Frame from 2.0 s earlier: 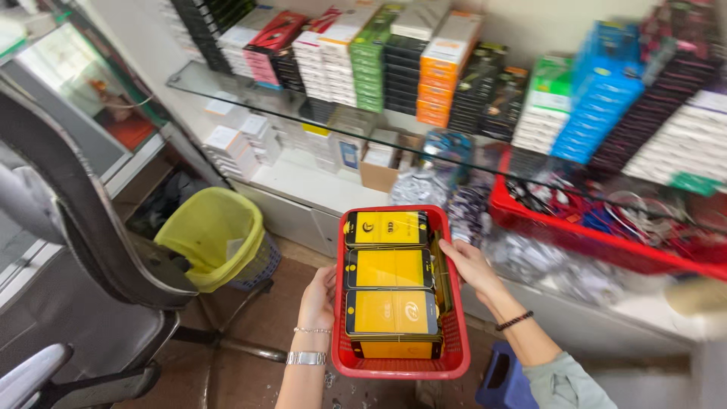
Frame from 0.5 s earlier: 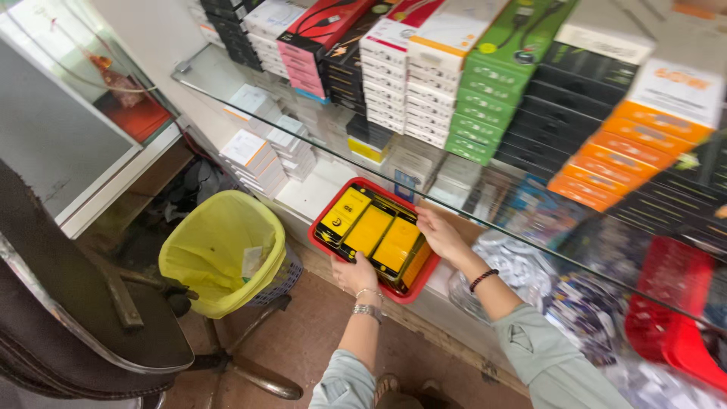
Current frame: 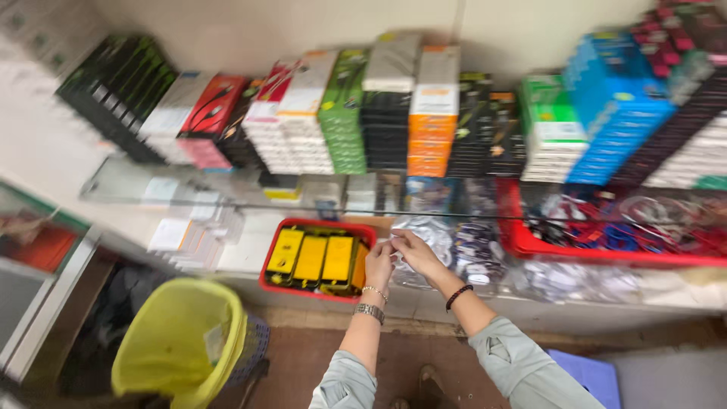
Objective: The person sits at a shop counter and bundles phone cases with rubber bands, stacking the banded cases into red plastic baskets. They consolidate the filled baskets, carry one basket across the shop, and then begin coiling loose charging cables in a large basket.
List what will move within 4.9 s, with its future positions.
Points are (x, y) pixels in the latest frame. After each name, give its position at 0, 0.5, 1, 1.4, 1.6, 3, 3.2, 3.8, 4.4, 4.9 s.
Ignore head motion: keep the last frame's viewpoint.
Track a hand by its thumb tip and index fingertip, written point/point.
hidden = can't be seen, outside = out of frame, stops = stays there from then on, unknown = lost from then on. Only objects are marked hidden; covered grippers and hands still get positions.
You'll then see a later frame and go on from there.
large red basket of cables: (613, 225) (613, 225) (598, 241) (612, 261) (623, 277) outside outside hidden hidden hidden
left hand: (391, 237)/(398, 236) (527, 219)/(522, 211) (530, 232)/(512, 193) (504, 189)/(512, 188) (554, 192)/(560, 193) outside outside unknown
right hand: (391, 237)/(390, 231) (622, 264)/(609, 265) (617, 252)/(629, 259) (663, 306)/(675, 298) (676, 334)/(696, 324) outside unknown

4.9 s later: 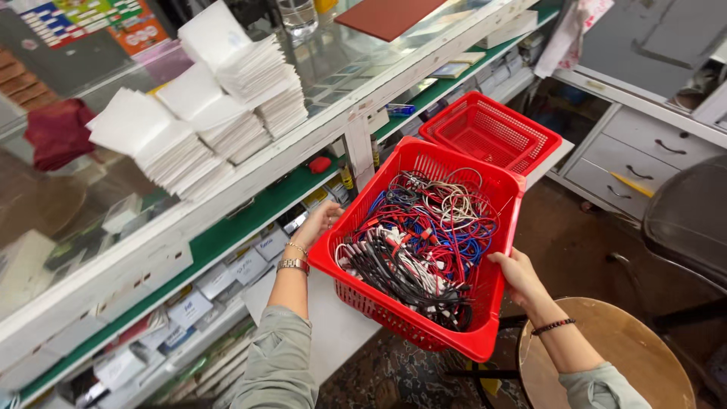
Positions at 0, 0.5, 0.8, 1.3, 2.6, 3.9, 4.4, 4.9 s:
large red basket of cables: (420, 244) (410, 223) (409, 226) (400, 215) (399, 222) (392, 253) (392, 253) (385, 254)
black tray of rubber bands: (349, 317) (349, 317) (349, 317) (349, 317) (291, 322) (340, 96) (328, 96) (328, 96)
left hand: (338, 197)/(351, 208) (300, 202)/(316, 194) (336, 257)/(325, 243) (315, 236)/(319, 238) (269, 313)/(264, 310) (344, 142)/(339, 135) (393, 181)/(391, 178) (362, 230)/(341, 206)
right hand: (490, 255)/(485, 248) (463, 243)/(461, 235) (451, 242)/(451, 233) (345, 292)/(338, 255) (329, 295)/(331, 277) (359, 87)/(362, 86) (406, 134)/(409, 129) (438, 178)/(450, 167)

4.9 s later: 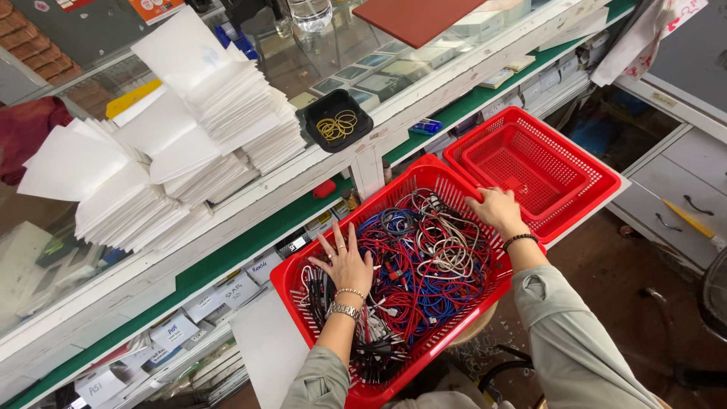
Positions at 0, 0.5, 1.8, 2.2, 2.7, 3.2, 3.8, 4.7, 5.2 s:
large red basket of cables: (392, 284) (366, 297) (371, 285) (371, 285) (371, 285) (371, 285) (345, 299) stops
medium red basket: (532, 176) (506, 201) (490, 213) (479, 209) (480, 207) (474, 207) stops
small red basket: (525, 176) (525, 176) (485, 200) (472, 205) (547, 126) (532, 161) stops
dark coiled cable: (394, 223) (394, 223) (394, 223) (394, 223) (394, 223) (394, 223) (394, 223) (394, 223) (333, 210)
left hand: (369, 252)/(348, 223) (349, 262)/(329, 235) (446, 206)/(434, 193) (429, 218)/(410, 190) (444, 224)/(400, 208) (457, 240)/(409, 223) (453, 240)/(409, 225) (361, 297)/(337, 273) (343, 260)/(321, 248)
right hand: (462, 199)/(478, 186) (445, 214)/(457, 197) (475, 177)/(481, 164) (470, 182)/(469, 172) (564, 92)/(560, 79) (536, 129)/(539, 115) (395, 220)/(396, 184) (373, 244)/(367, 243) (336, 204)/(328, 203)

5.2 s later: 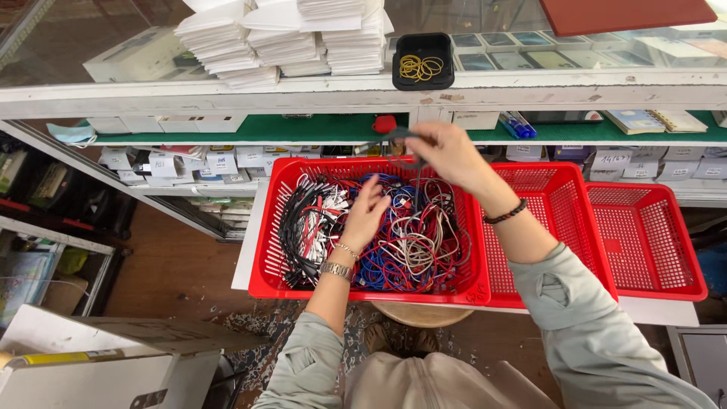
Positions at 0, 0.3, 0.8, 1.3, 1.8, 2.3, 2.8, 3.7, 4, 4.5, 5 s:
grey charging cable: hidden hidden hidden (426, 201) (463, 137) (438, 160) (442, 142) (484, 180) (486, 177) (534, 184) (499, 227)
dark coiled cable: (404, 148) (416, 173) (411, 180) (411, 180) (411, 180) (411, 180) (411, 180) hidden hidden hidden hidden
beige charging cable: (415, 244) (415, 244) (431, 209) (417, 236) (422, 238) (434, 237) stops
left hand: (387, 201)/(377, 180) (401, 229)/(394, 216) (404, 178)/(422, 183) (405, 184)/(415, 192) (360, 204)/(363, 215) (430, 168)/(435, 154) (296, 155)/(311, 156) (443, 186)/(462, 199) (499, 193)/(495, 135) (405, 170)/(411, 175) (419, 163)/(422, 166)
right hand: (412, 146)/(406, 143) (422, 186)/(428, 168) (436, 167)/(437, 174) (417, 213)/(416, 187) (483, 108)/(470, 122) (441, 149)/(434, 159) (533, 128)/(525, 145) (518, 184)/(522, 186) (524, 156)/(497, 157) (626, 183)/(588, 168) (557, 209)/(568, 162)

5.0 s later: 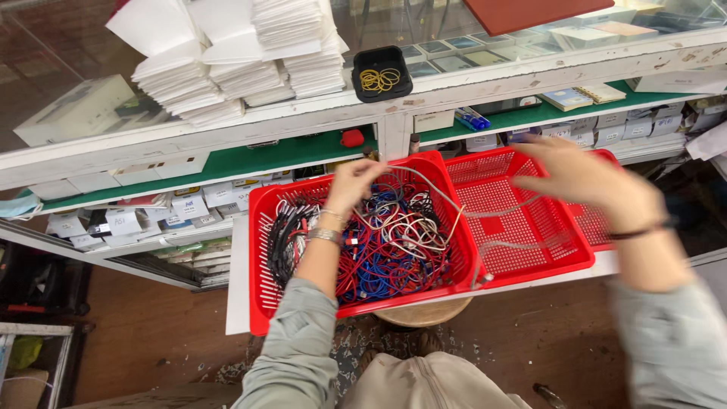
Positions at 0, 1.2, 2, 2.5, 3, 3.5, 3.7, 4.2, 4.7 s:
grey charging cable: (466, 211) (367, 186) (380, 182) (376, 202) (378, 189) (361, 198) (386, 187) (358, 177) (355, 181)
left hand: (381, 167)/(385, 170) (349, 191)/(356, 200) (356, 182)/(371, 199) (367, 202)/(352, 197) (335, 216)/(336, 235) (345, 153)/(347, 162) (373, 192)/(371, 211) (327, 163)/(337, 165) (350, 168)/(353, 166)
right hand: (511, 184)/(510, 141) (386, 182)/(387, 182) (398, 171)/(390, 176) (416, 212)/(424, 216) (443, 160)/(443, 165) (388, 238)/(378, 240) (413, 175)/(400, 172) (378, 207)/(363, 207) (375, 204)/(366, 204)

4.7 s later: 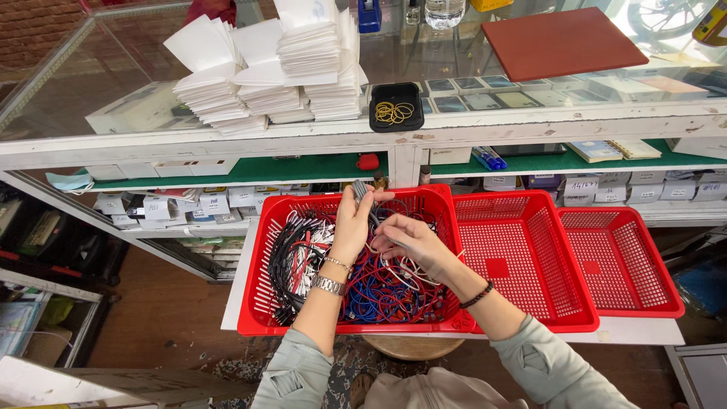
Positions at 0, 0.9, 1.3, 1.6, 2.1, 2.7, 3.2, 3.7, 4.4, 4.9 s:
grey charging cable: (369, 204) (390, 225) (394, 227) (391, 219) (395, 219) (404, 217) (476, 235) (467, 236) stops
left hand: (367, 192)/(371, 190) (392, 224)/(392, 221) (392, 224)/(394, 219) (386, 213)/(385, 209) (393, 215)/(389, 206) (402, 210)/(397, 202) (470, 232)/(468, 231) (413, 241)/(418, 240) (361, 230)/(365, 226) (359, 220)/(364, 209)
right hand: (384, 230)/(377, 228) (406, 195)/(405, 205) (410, 216)/(398, 211) (414, 220)/(406, 216) (413, 209)/(403, 210) (417, 235)/(414, 216) (490, 242)/(481, 233) (465, 233)/(475, 228) (463, 196)/(465, 194) (396, 216)/(396, 204)

